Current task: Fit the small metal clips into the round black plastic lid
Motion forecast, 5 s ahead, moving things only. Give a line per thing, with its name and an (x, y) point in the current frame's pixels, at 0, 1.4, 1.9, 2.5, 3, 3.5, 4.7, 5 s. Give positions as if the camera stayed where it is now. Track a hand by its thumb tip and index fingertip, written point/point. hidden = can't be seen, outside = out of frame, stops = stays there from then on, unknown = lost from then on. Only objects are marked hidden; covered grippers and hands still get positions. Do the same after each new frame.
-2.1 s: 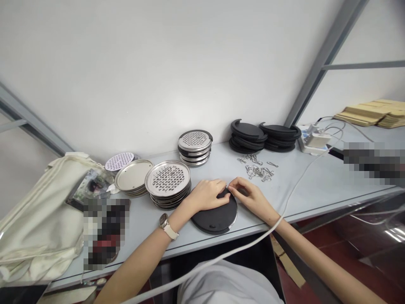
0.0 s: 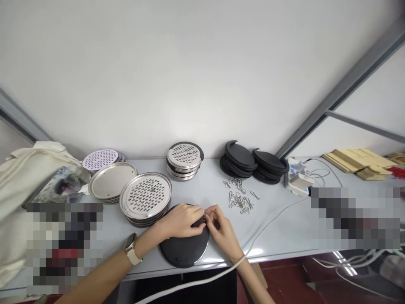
right hand: (207, 215)/(207, 215) (207, 217)/(206, 213) (207, 218)/(204, 215) (206, 219)/(206, 221) (206, 220)/(203, 216) (207, 225)/(203, 217) (206, 220)/(206, 216) (208, 219)/(204, 217)

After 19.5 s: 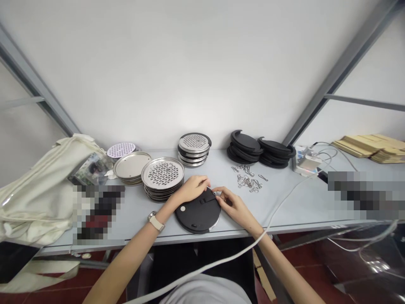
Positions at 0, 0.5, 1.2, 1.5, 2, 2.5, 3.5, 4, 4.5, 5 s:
left hand: (209, 182)/(210, 190) (208, 184)/(209, 190) (208, 187)/(209, 189) (211, 190)/(209, 191) (211, 187)/(211, 188) (212, 185)/(213, 189) (216, 203)/(216, 190) stops

